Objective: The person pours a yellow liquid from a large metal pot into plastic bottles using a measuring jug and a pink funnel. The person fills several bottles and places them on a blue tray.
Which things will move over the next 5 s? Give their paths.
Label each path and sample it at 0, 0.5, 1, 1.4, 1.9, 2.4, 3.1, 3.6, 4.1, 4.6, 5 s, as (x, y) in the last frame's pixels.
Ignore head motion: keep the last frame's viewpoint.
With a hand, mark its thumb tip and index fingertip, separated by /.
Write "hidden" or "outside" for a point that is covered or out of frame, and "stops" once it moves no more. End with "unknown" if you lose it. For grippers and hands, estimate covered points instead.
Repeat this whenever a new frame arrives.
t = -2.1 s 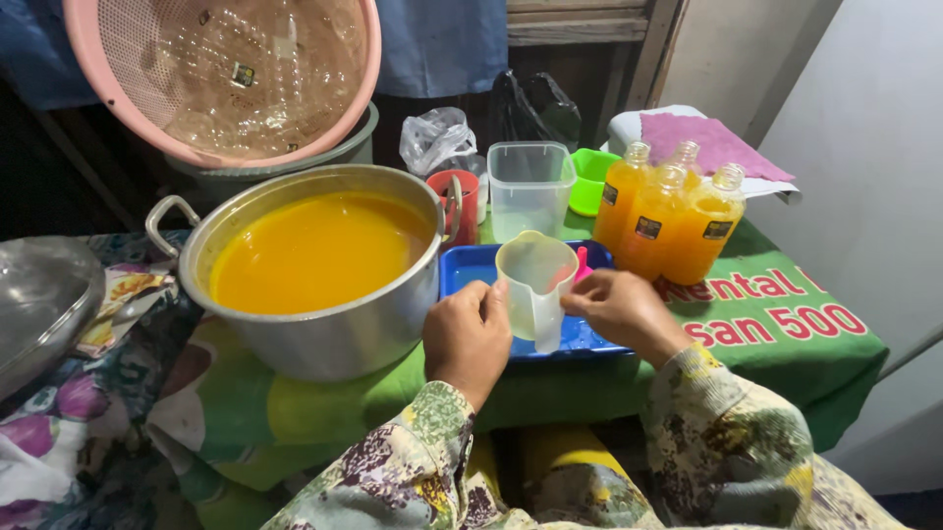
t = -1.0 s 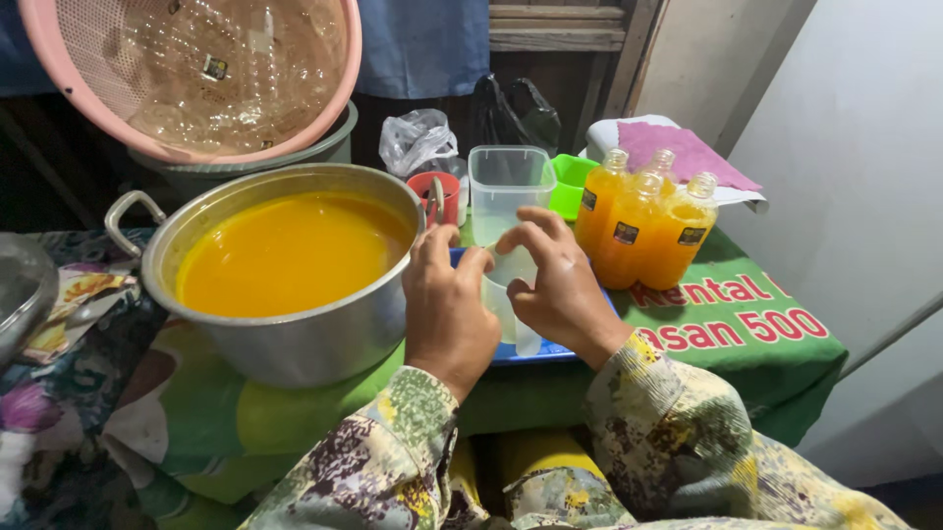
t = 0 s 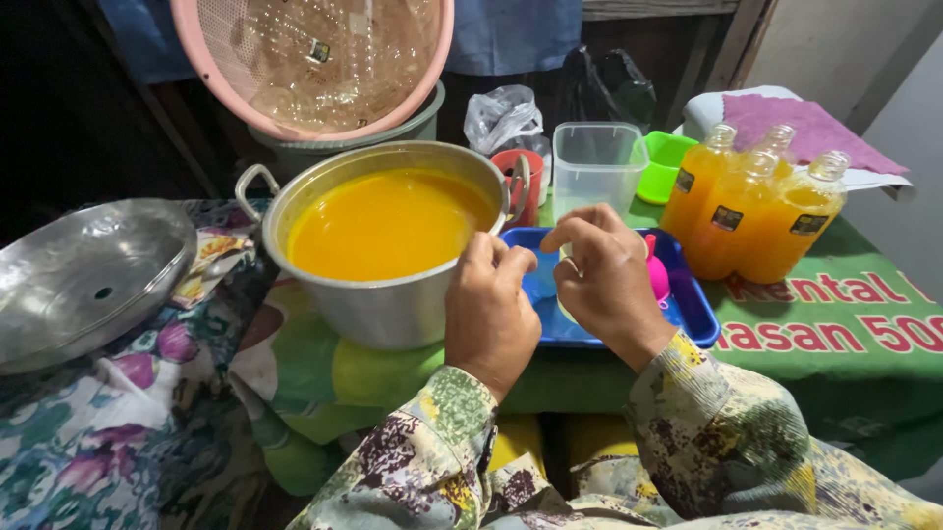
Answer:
large metal pot: (386, 243) (386, 243) (386, 243) (386, 243) (386, 243) (383, 242) (372, 242) (366, 244) (352, 250) (346, 249) (344, 251)
left hand: (519, 285)/(531, 267) (509, 284)/(507, 245) (508, 304)/(506, 266) (514, 332)/(522, 308) (478, 303)/(471, 306) (324, 246)/(262, 233) (274, 251)/(250, 212) (275, 259)/(273, 223) (288, 282)/(273, 244) (280, 274)/(262, 236) (264, 270)/(249, 234)
right hand: (562, 267)/(547, 245) (527, 289)/(524, 245) (524, 298)/(523, 270) (595, 305)/(597, 297) (601, 249)/(607, 235) (497, 206)/(505, 189) (481, 211)/(485, 217) (487, 218)/(475, 217) (481, 194)/(467, 186) (477, 193)/(466, 192) (469, 211)/(462, 207)

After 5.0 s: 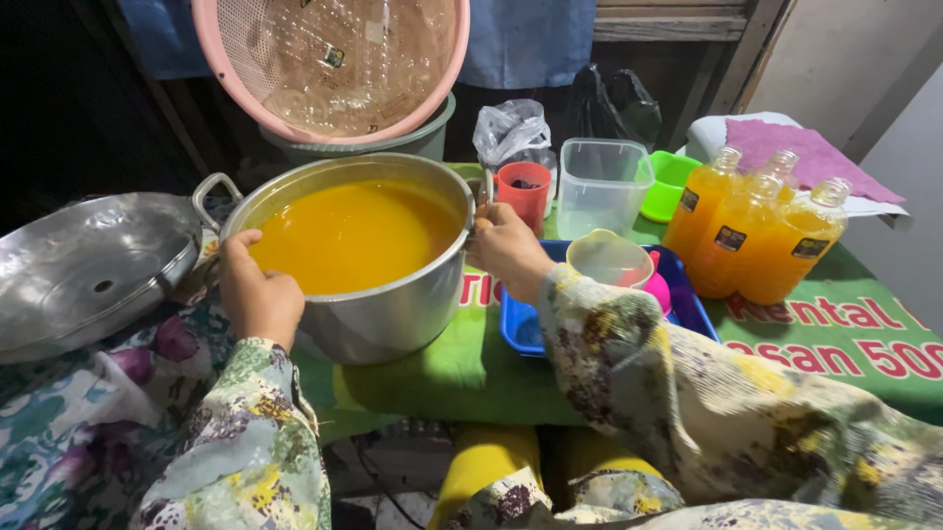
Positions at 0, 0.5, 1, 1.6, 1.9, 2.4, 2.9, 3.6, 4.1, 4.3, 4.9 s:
blue plastic tray: (606, 300) (606, 300) (590, 301) (553, 302) stops
left hand: (266, 271)/(254, 234) (495, 302)/(494, 293) (486, 319)/(484, 301) (459, 322)/(454, 316) (474, 322)/(462, 318) (463, 260)/(477, 221) (468, 266)/(458, 279) (402, 257)/(386, 216) (304, 209)/(253, 176) (308, 214)/(248, 185) (308, 192)/(245, 176)
right hand: (474, 219)/(468, 215) (683, 231)/(682, 226) (686, 319)/(694, 306) (651, 322)/(653, 304) (658, 318)/(656, 305) (569, 246)/(584, 239) (525, 288)/(519, 281) (458, 264)/(457, 222) (387, 194)/(383, 152) (378, 156)/(371, 115) (327, 117)/(304, 62)

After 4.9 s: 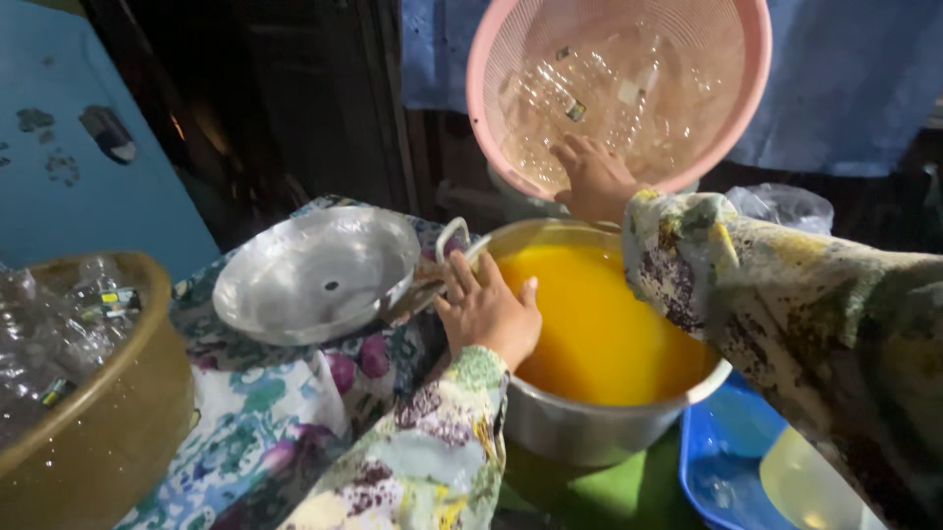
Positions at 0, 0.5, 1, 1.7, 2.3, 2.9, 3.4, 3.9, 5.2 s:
translucent measuring jug: (818, 483) (818, 483) (818, 483) (818, 483) (818, 483) (817, 499) (820, 491) (871, 496) outside
clear plastic bottle with label: (635, 97) (635, 97) (611, 121) (802, 193) (851, 294) (808, 334) (788, 372) (766, 398) (767, 434)
left hand: (530, 281)/(477, 250) (536, 285)/(485, 257) (532, 290)/(484, 267) (514, 295)/(477, 272) outside/(831, 311) (914, 460)/(831, 322) (901, 493)/(803, 347) (849, 492)/(766, 370) (806, 482)/(728, 375)
right hand: (559, 200)/(553, 146) (571, 207)/(557, 155) (589, 155)/(613, 99) outside/(912, 232) outside/(921, 427) outside/(907, 518) outside outside outside

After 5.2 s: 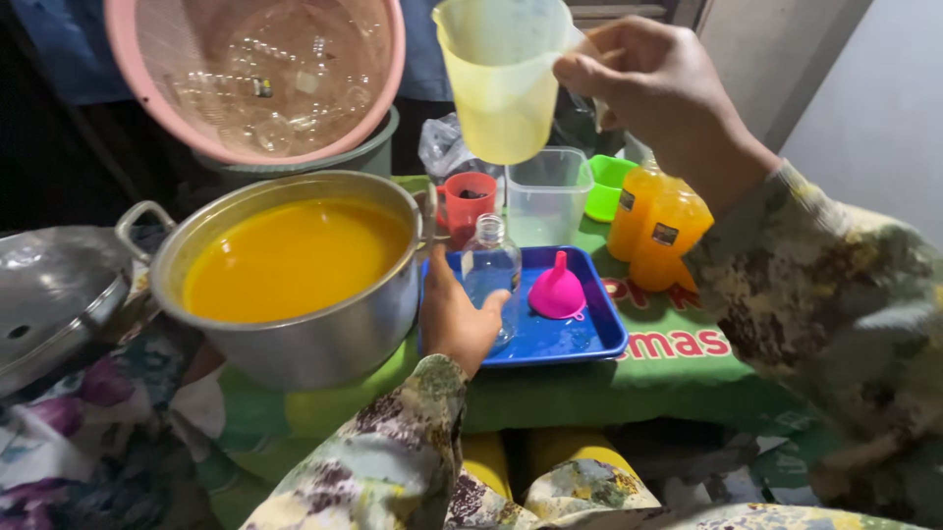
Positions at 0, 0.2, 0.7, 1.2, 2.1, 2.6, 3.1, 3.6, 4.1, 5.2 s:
translucent measuring jug: (504, 77) (421, 80) (331, 205) (334, 228) (330, 190) (465, 86) (584, 144) (591, 165) (580, 165) (574, 174)
left hand: (504, 293)/(439, 242) (410, 242)/(399, 217) (284, 237)/(244, 216) (285, 242)/(243, 221) (284, 226)/(246, 222) (316, 227)/(284, 224) (388, 223)/(366, 223) (430, 245)/(422, 234) (444, 254)/(427, 230) (486, 264)/(470, 230)
right hand: (567, 68)/(573, 59) (479, 78)/(496, 55) (365, 221)/(332, 190) (369, 260)/(336, 243) (360, 132)/(361, 139) outside/(517, 16) (628, 66)/(615, 73) (618, 96)/(610, 94) (605, 107)/(598, 97) (587, 127)/(579, 112)

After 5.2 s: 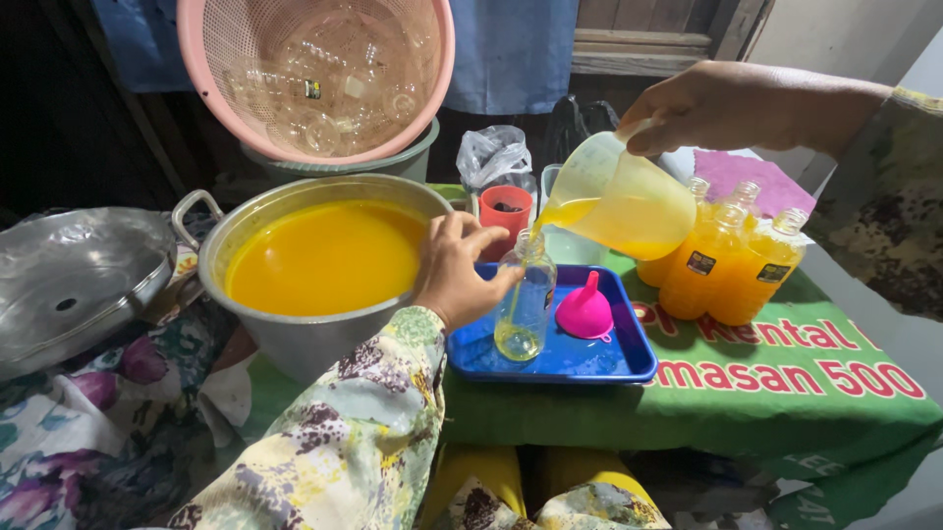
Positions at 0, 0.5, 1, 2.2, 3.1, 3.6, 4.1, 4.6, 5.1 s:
left hand: (517, 278)/(504, 242) (528, 293)/(516, 241) (529, 299)/(518, 239) (528, 301)/(518, 237) unknown
right hand: (634, 151)/(624, 135) (630, 158)/(621, 138) (629, 163)/(622, 140) (627, 162)/(620, 139) (624, 160)/(614, 136) (619, 163)/(610, 136) (643, 159)/(634, 141) (667, 166)/(659, 151) (643, 169)/(633, 146)

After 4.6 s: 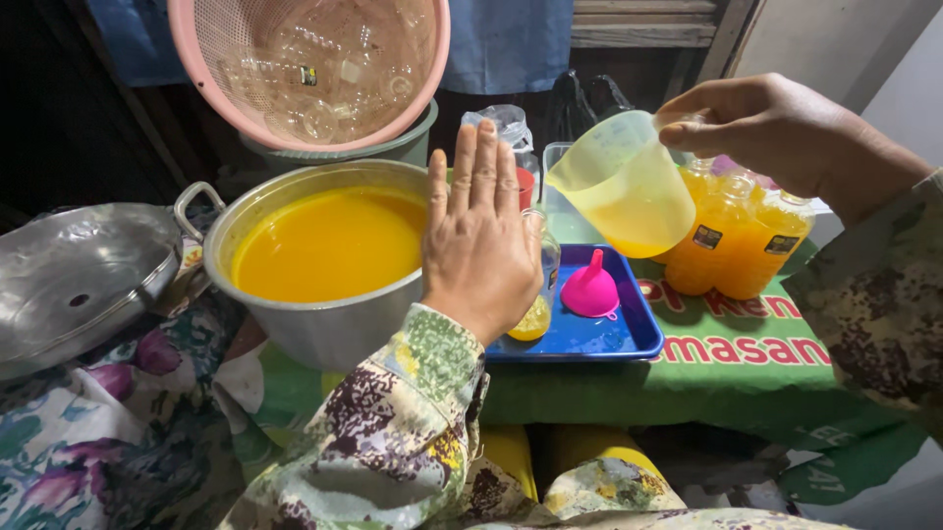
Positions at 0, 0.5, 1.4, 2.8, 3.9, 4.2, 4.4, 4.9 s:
left hand: (541, 214)/(503, 135) (533, 222)/(495, 148) (526, 221)/(488, 147) (522, 223)/(482, 151) (517, 226)/(477, 156) stops
right hand: (669, 139)/(661, 124) (644, 143)/(633, 120) (609, 142)/(600, 119) stops

